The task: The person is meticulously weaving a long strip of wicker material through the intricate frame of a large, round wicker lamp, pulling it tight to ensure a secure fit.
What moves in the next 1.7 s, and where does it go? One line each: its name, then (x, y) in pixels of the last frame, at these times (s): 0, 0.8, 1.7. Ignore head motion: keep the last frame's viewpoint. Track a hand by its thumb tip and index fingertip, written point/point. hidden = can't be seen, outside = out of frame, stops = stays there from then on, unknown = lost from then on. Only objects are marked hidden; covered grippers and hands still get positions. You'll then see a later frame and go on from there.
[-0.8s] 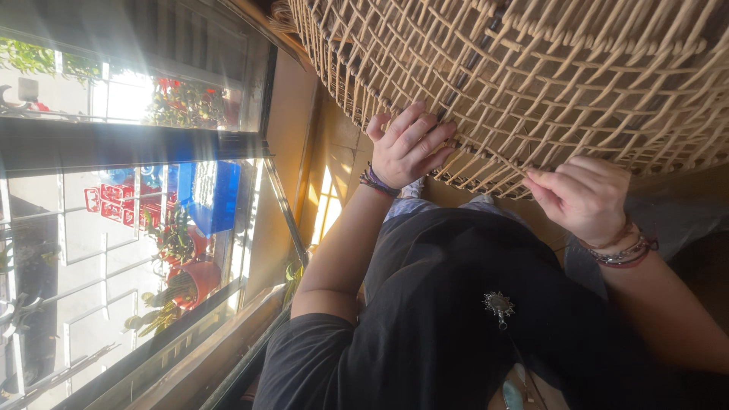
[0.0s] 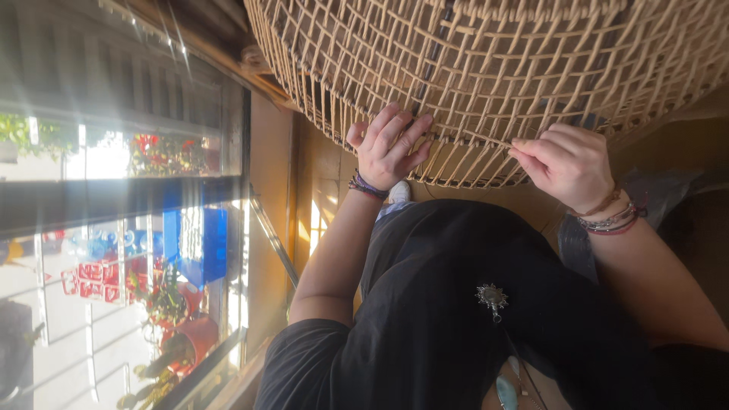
long thin wicker strip: (484, 141) (501, 144) (512, 135)
left hand: (427, 135)/(426, 117) (425, 140)/(419, 123) (443, 127)/(452, 123)
right hand: (508, 146)/(519, 149) (543, 132)/(563, 163) (545, 131)/(566, 159)

